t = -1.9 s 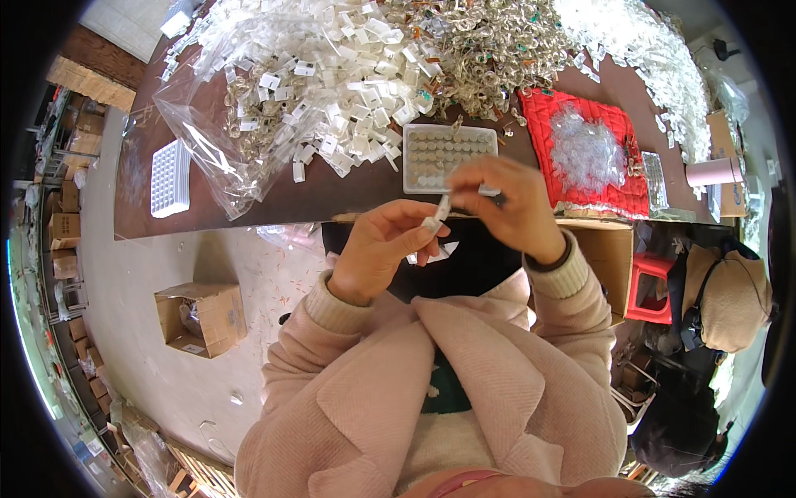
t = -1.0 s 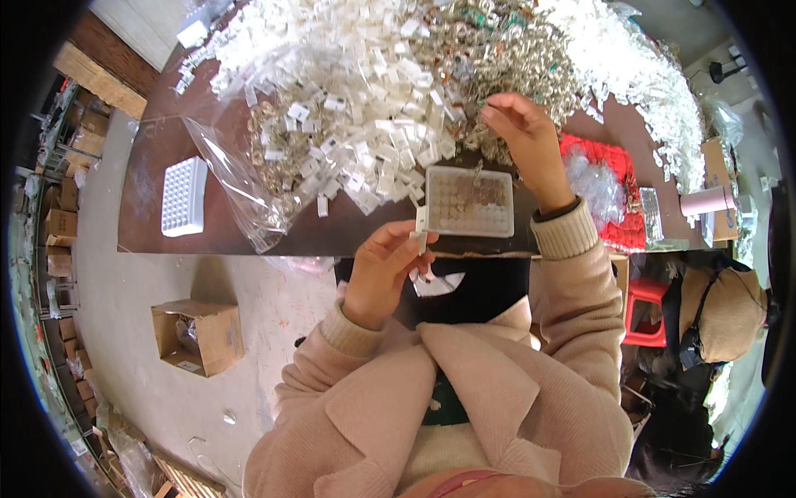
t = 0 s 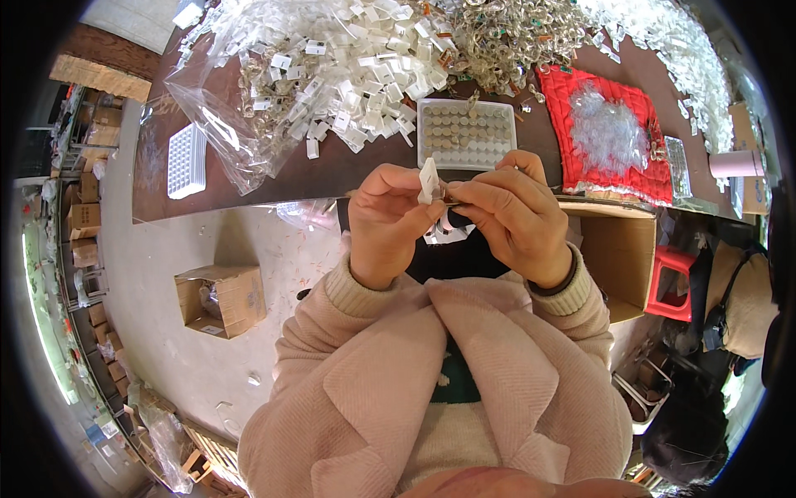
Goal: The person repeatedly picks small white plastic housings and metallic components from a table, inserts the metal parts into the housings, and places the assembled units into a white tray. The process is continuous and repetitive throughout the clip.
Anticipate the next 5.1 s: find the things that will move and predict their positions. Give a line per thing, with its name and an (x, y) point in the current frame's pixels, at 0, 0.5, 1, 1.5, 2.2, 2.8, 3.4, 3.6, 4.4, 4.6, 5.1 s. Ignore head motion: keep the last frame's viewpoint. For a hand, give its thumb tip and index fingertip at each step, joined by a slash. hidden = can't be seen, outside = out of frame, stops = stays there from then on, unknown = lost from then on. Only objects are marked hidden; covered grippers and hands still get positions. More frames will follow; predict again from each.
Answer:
white plastic hinged housing: (429, 182) (413, 177) (403, 186) (398, 183) (391, 172) (418, 165) (433, 178) (435, 176) (444, 179) (458, 184) (443, 191)
metallic LED strip with green circuit board: (448, 195) (450, 190) (427, 204) (430, 210) (431, 209) (463, 184) (656, 130) hidden hidden hidden hidden
metallic LED strip with green circuit board: hidden hidden hidden hidden hidden hidden hidden (657, 130) (585, 87) (547, 161) (468, 200)
left hand: (434, 203)/(419, 186) (424, 205)/(407, 180) (419, 214)/(395, 192) (412, 211)/(385, 198) (397, 194)/(380, 182) (414, 193)/(408, 178) (424, 192)/(425, 180) (430, 193)/(428, 181) (437, 195)/(445, 176) (451, 202)/(463, 179) (436, 214)/(449, 187)
right hand: (467, 208)/(464, 187) (461, 197)/(466, 183) (439, 218)/(437, 198) (434, 210)/(442, 192) (427, 211)/(448, 192) (471, 186)/(494, 167) (660, 128)/(667, 129) (642, 121)/(648, 111) (610, 86)/(598, 76) (563, 149)/(552, 135) (475, 214)/(478, 197)

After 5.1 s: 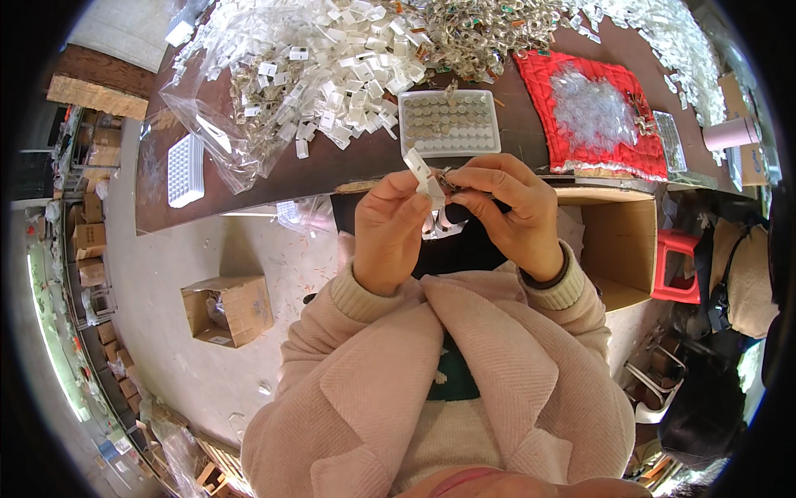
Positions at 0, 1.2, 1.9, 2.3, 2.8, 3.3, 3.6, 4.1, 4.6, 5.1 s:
white plastic hinged housing: (424, 176) (403, 185) (406, 180) (400, 176) (402, 168) (406, 159) (408, 158) (416, 152) (421, 160) (422, 159)
metallic LED strip with green circuit board: (449, 182) (428, 208) (424, 202) (430, 205) (425, 202) (432, 199) (431, 199) (438, 198) (438, 210) (430, 208)
small button cell batteries: hidden hidden hidden hidden hidden hidden (453, 123) (434, 157) (424, 170) (424, 171)
left hand: (419, 198)/(430, 171) (421, 211)/(405, 195) (416, 203)/(394, 192) (410, 206)/(389, 188) (403, 194)/(391, 178) (400, 177)/(398, 165) (402, 174)/(398, 164) (402, 175)/(404, 159) (407, 179)/(410, 162) (409, 177)/(411, 163)
right hand: (457, 195)/(457, 177) (442, 215)/(434, 193) (435, 204)/(441, 188) (433, 198)/(451, 185) (432, 202)/(425, 184) (467, 122)/(463, 109) (463, 128)/(461, 118) (449, 158)/(448, 143) (443, 168)/(433, 154) (440, 168)/(433, 157)

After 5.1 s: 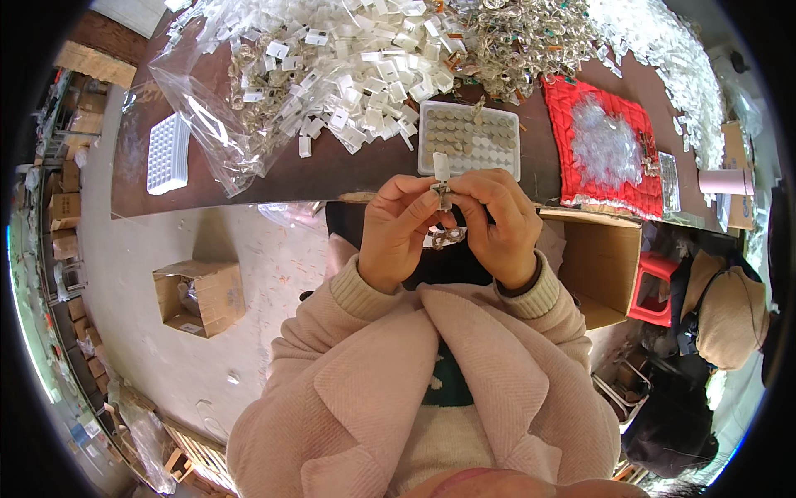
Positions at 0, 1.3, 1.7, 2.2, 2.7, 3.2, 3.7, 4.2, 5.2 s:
white plastic hinged housing: (442, 179) (432, 171) (431, 178) (448, 203) (441, 209) (417, 218) (392, 237) (418, 243) (434, 240)
metallic LED strip with green circuit board: (444, 233) (439, 226) (434, 234) (441, 254) (443, 252) (412, 258) (393, 265) (409, 270) (429, 274)
small button cell batteries: (444, 193) (437, 189) (440, 199) (445, 212) hidden hidden hidden hidden hidden
left hand: (426, 197)/(430, 181) (418, 189)/(422, 176) (410, 195)/(417, 182) (424, 205)/(437, 196) (418, 202)/(440, 189) (393, 215)/(405, 212) (379, 228)/(391, 235) (409, 231)/(419, 241) (421, 226)/(432, 225)
right hand: (461, 193)/(459, 182) (453, 184)/(450, 176) (446, 215)/(443, 193) (459, 193)/(460, 180) (456, 224)/(453, 215) (432, 256)/(428, 227) (409, 272)/(410, 255) (412, 282)/(414, 273) (488, 232)/(489, 220)

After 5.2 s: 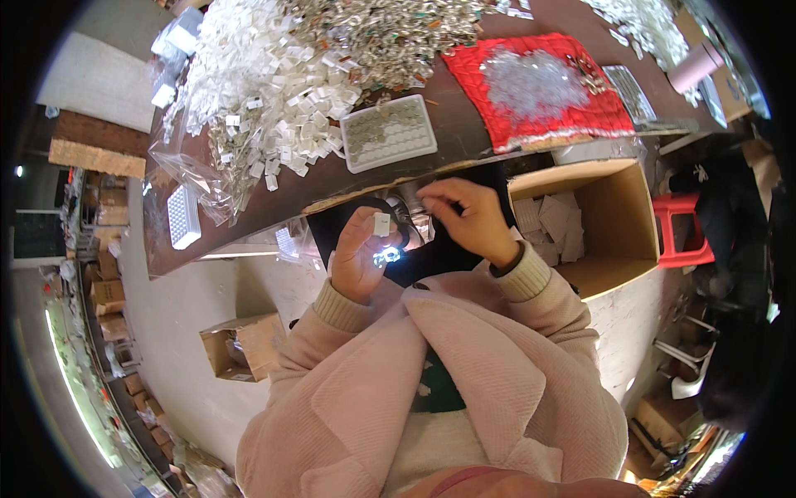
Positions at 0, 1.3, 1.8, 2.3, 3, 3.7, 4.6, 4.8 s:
white plastic hinged housing: (382, 224) (381, 203) (400, 202) (399, 202) (419, 191) (446, 167) (401, 189) (357, 201)
metallic LED strip with green circuit board: (387, 255) (389, 232) (407, 231) (412, 228) (422, 224) (445, 208) (398, 225) (361, 231)
small clear plastic tab: hidden hidden hidden (530, 110) (532, 97) (454, 157) (404, 182) (362, 196)
left hand: (365, 215)/(377, 212) (363, 201)/(381, 188) (384, 199)/(396, 187) (384, 197)/(401, 189) (402, 186)/(416, 175) (425, 165)/(440, 150) (394, 188)/(399, 175) (351, 203)/(352, 191)
right hand: (430, 203)/(427, 192) (521, 134)/(520, 121) (516, 128)/(518, 123) (529, 108)/(535, 109) (528, 99)/(527, 95) (468, 166)/(458, 151) (416, 180)/(410, 173) (370, 192)/(364, 185)

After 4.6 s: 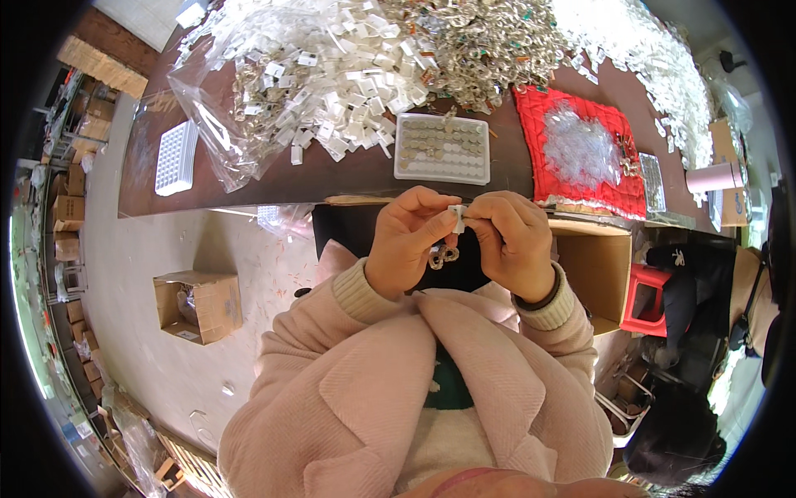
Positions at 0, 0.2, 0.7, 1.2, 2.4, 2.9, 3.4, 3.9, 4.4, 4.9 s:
white plastic hinged housing: (456, 219) (402, 213) hidden hidden hidden hidden hidden hidden hidden hidden
white plastic hinged housing: hidden hidden hidden (359, 164) (355, 159) (353, 185) (366, 186) (374, 182) (383, 187) (373, 193)
metallic LED strip with green circuit board: (443, 254) (397, 246) hidden hidden hidden hidden hidden hidden hidden hidden
metallic LED strip with green circuit board: (449, 120) (449, 120) (449, 120) (449, 120) (408, 173) (410, 195) (400, 195) (401, 217) (398, 215) (396, 224)
small clear plastic tab: (464, 215) (409, 210) hidden hidden hidden hidden hidden hidden hidden hidden
left hand: (448, 215)/(453, 202) (393, 212)/(395, 200) (329, 173)/(345, 171) (357, 175)/(367, 161) (367, 167)/(372, 163) (380, 190)/(362, 178) (388, 187)/(376, 178) (393, 190)/(379, 185) (392, 204)/(386, 186) (387, 211)/(375, 188)
right hand: (474, 216)/(476, 211) (420, 209)/(419, 203) (356, 136)/(361, 131) (425, 164)/(418, 152) (450, 196)/(432, 173) (407, 202)/(411, 181) (417, 192)/(412, 173) (431, 218)/(414, 190) (418, 199)/(415, 188) (405, 206)/(401, 193)

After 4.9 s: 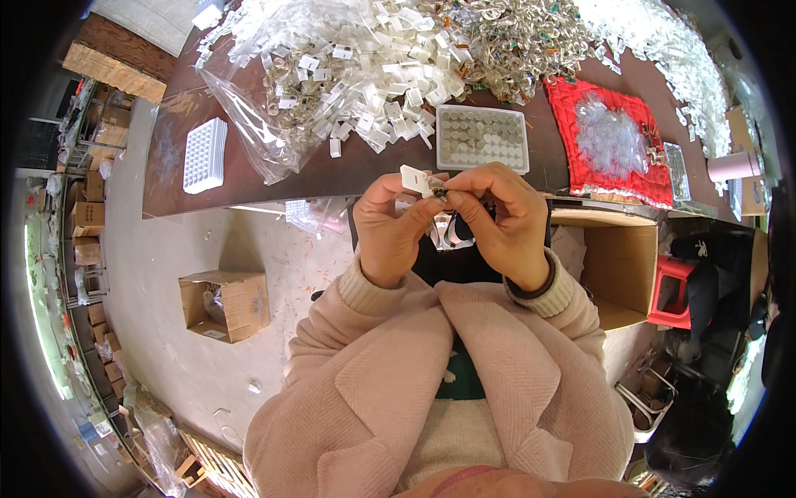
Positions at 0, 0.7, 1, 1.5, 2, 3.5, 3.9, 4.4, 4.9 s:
white plastic hinged housing: (420, 183) (413, 176) (417, 175) (412, 175) (412, 170) (426, 161) (427, 164) (434, 160) (441, 158)
small button cell batteries: hidden hidden hidden hidden hidden hidden hidden (469, 143) (448, 168)
left hand: (434, 201)/(422, 178) (423, 200)/(400, 188) (425, 203)/(405, 192) (420, 199)/(398, 186) (411, 192)/(401, 181) (415, 177)/(414, 165) (415, 177)/(415, 167) (422, 173)/(423, 165) (433, 175)/(432, 163)
right hand: (453, 195)/(451, 182) (444, 209)/(447, 179) (443, 208)/(448, 173) (445, 203)/(453, 172) (440, 201)/(450, 169) (486, 155)/(477, 142) (483, 156)/(476, 143) (478, 150)/(476, 139) (460, 173)/(455, 156)

